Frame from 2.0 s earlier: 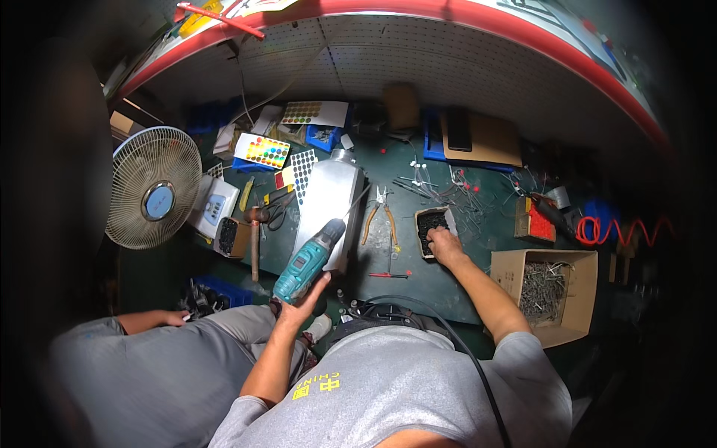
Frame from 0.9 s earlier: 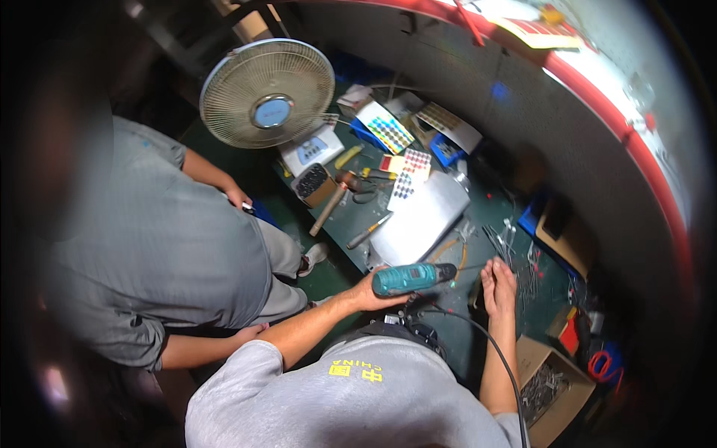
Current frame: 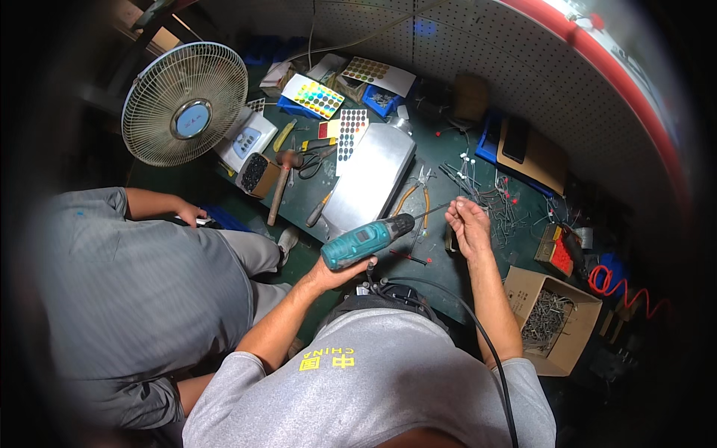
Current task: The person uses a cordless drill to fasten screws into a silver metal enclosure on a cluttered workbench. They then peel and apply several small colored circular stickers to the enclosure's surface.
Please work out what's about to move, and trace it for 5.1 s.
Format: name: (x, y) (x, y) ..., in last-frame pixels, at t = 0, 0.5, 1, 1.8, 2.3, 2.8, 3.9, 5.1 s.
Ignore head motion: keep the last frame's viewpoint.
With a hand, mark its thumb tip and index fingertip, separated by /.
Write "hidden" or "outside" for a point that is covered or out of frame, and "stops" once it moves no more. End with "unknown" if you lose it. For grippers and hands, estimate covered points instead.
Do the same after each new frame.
teal cordless drill: (362, 243) (343, 228) (315, 177) (284, 236) (248, 261) (225, 273) (214, 256) (278, 185)
small black screw: (455, 202) (447, 202) (434, 169) hidden hidden hidden hidden hidden
small black screw: hidden hidden hidden hidden hidden hidden (256, 172) (395, 174)
left hand: (372, 263)/(372, 246) (355, 251)/(357, 238) (324, 197)/(334, 200) (306, 245)/(309, 237) (263, 262)/(261, 253) (238, 274)/(237, 266) (226, 257)/(228, 250) (289, 205)/(296, 198)
right hand: (459, 204)/(458, 199) (454, 197)/(448, 197) (443, 175)/(432, 165) (445, 180)/(445, 175) (284, 179)/(282, 175) (262, 176)/(262, 173) (259, 169)/(259, 166) (404, 172)/(400, 170)

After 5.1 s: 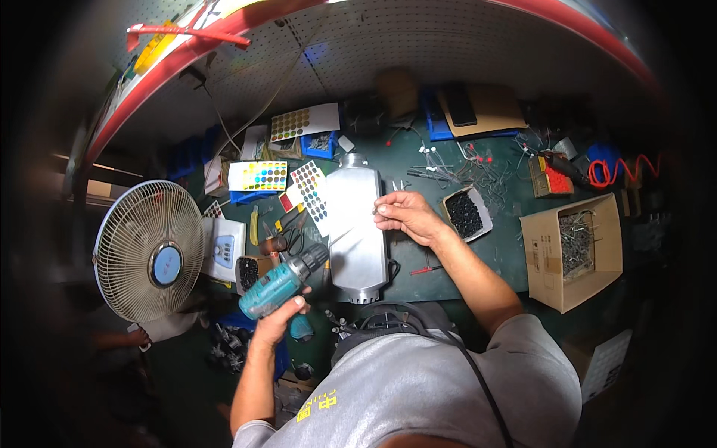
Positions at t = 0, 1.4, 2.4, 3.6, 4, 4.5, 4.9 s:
teal cordless drill: (279, 286) (317, 137) (331, 129) (233, 372) (231, 357) (247, 342) (269, 348)
small black screw: hidden hidden hidden hidden (255, 281) (313, 299) (347, 304)
left hand: (300, 298)/(302, 286) (321, 161)/(323, 153) (345, 153)/(338, 157) (246, 374)/(244, 367) (243, 365)/(243, 357) (260, 354)/(259, 343) (281, 363)/(281, 350)
right hand: (382, 206)/(377, 205) (328, 206)/(328, 210) (325, 210)/(323, 211) (260, 287)/(255, 286) (255, 277)/(254, 277) (316, 298)/(315, 295) (352, 308)/(349, 304)

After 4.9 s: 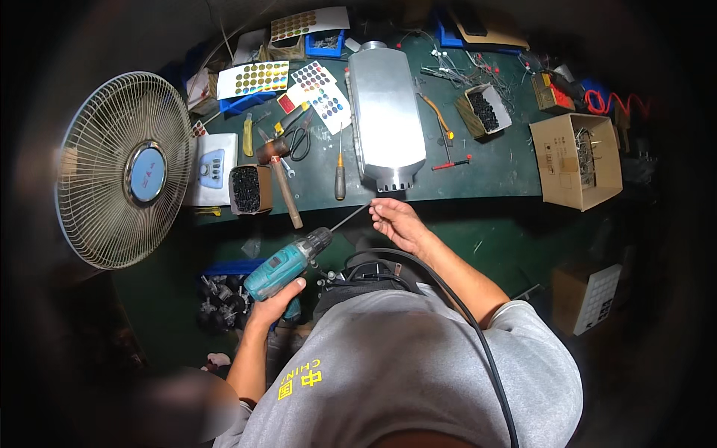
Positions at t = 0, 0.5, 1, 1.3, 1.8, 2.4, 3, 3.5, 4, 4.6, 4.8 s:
teal cordless drill: (283, 268) (300, 275) (305, 271) (308, 266) (344, 195) (353, 192) (348, 195) (335, 204) (326, 219) (320, 226) (345, 212)
small black screw: (371, 203) (385, 205) (370, 198) (370, 196) hidden hidden hidden hidden hidden hidden hidden
small black screw: hidden hidden hidden hidden hidden hidden hidden (413, 194) (413, 193) (407, 199) (398, 189)
left hand: (302, 284)/(298, 269) (323, 291)/(315, 276) (321, 287)/(315, 277) (323, 281)/(318, 268) (337, 220)/(325, 208) (346, 220)/(338, 207) (357, 230)/(352, 204) (352, 234)/(346, 214) (350, 243)/(343, 237) (345, 252)/(339, 237) (359, 238)/(356, 218)
right hand: (378, 206)/(373, 203) (394, 200)/(390, 200) (377, 198)/(373, 197) (377, 194)/(372, 195) (388, 185)/(385, 190) (385, 187)/(383, 193) (418, 213)/(410, 208) (423, 194)/(414, 191) (423, 192)/(413, 193) (416, 194)/(409, 194) (408, 188)/(402, 186)

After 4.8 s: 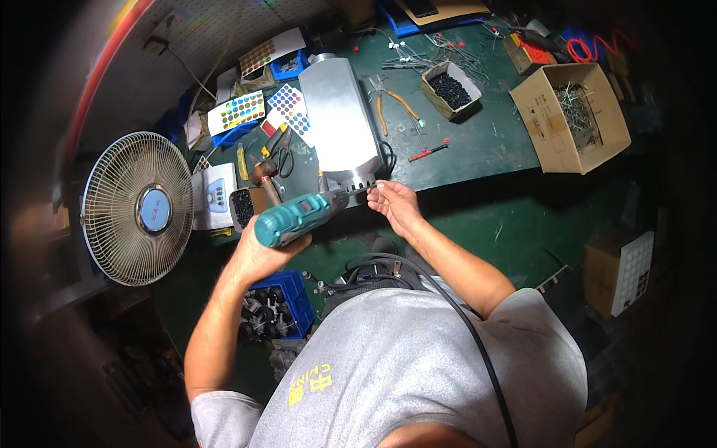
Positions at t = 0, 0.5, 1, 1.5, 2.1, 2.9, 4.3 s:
teal cordless drill: (294, 218) (346, 197) (339, 190) (340, 190) (263, 233) (246, 307) (212, 197)
left hand: (308, 239)/(306, 222) (325, 210)/(320, 197) (319, 210)/(316, 194) (330, 214)/(325, 201) (284, 244)/(272, 227) (256, 305)/(253, 299) (227, 203)/(232, 195)
right hand: (380, 184)/(375, 184) (373, 202)/(374, 183) (363, 194)/(356, 185) (359, 193)/(357, 188) (348, 224)/(352, 228) (259, 207)/(262, 206) (295, 103)/(293, 103)

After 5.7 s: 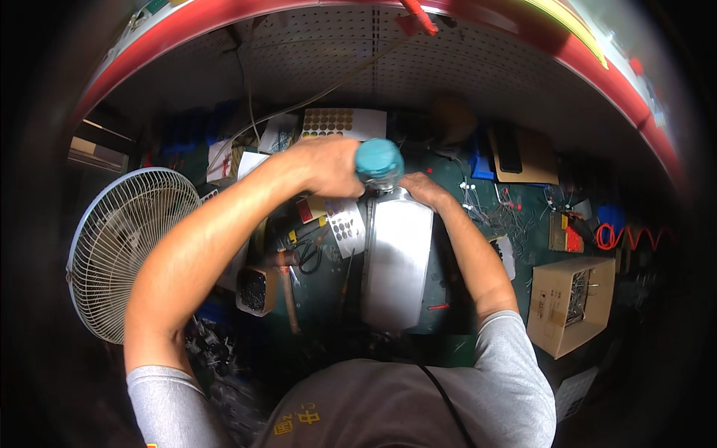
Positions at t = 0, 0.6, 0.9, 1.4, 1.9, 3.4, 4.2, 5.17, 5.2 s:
teal cordless drill: (378, 165) (389, 162) (392, 155) (362, 126) (338, 278) (309, 284) stops
sheet of round gold holographic stickers: (253, 164) (253, 164) (253, 164) (253, 164) (253, 164) (342, 275) (362, 333) (419, 321) (418, 320)
round holographic sticker: hidden hidden hidden hidden hidden hidden (377, 313) (440, 323) (439, 324)
left hand: (353, 189)/(353, 175) (361, 192)/(366, 173) (372, 193)/(372, 177) (374, 170)/(366, 149) (326, 291)/(323, 269) (332, 317)/(323, 317) (364, 324)/(371, 312) (428, 328)/(427, 326) (428, 328)/(426, 326)
right hand: (395, 178)/(393, 188) (395, 180)/(391, 185) (394, 180)/(392, 188) (394, 175)/(393, 184) (409, 170)/(412, 169) (376, 283)/(389, 269) (372, 329)/(375, 317) (451, 328)/(441, 319) (449, 329)/(440, 320)

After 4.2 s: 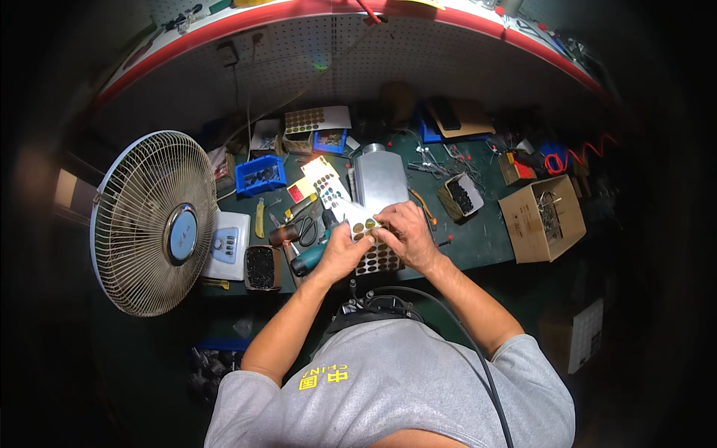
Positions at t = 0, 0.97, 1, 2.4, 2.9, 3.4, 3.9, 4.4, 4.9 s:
sheet of round gold holographic stickers: (373, 239) (417, 234) (417, 233) (293, 358) (295, 345) (291, 297) (305, 219) (259, 193) (264, 200)
round holographic sticker: (380, 222) (432, 221) (432, 223) (387, 231) (385, 232) hidden hidden hidden hidden
left hand: (372, 240)/(374, 229) (425, 225)/(423, 228) (425, 226)/(423, 228) (302, 347)/(300, 356) (308, 335)/(305, 344) (298, 288)/(300, 300) (302, 214)/(284, 196) (289, 186)/(279, 174) (305, 176)/(299, 175)
right hand: (380, 233)/(380, 220) (442, 223)/(432, 219) (441, 225)/(431, 220) (390, 229)/(388, 220) (387, 230)/(386, 224) (405, 226)/(402, 217) (427, 229)/(423, 226) (450, 253)/(447, 251) (458, 272)/(456, 270)

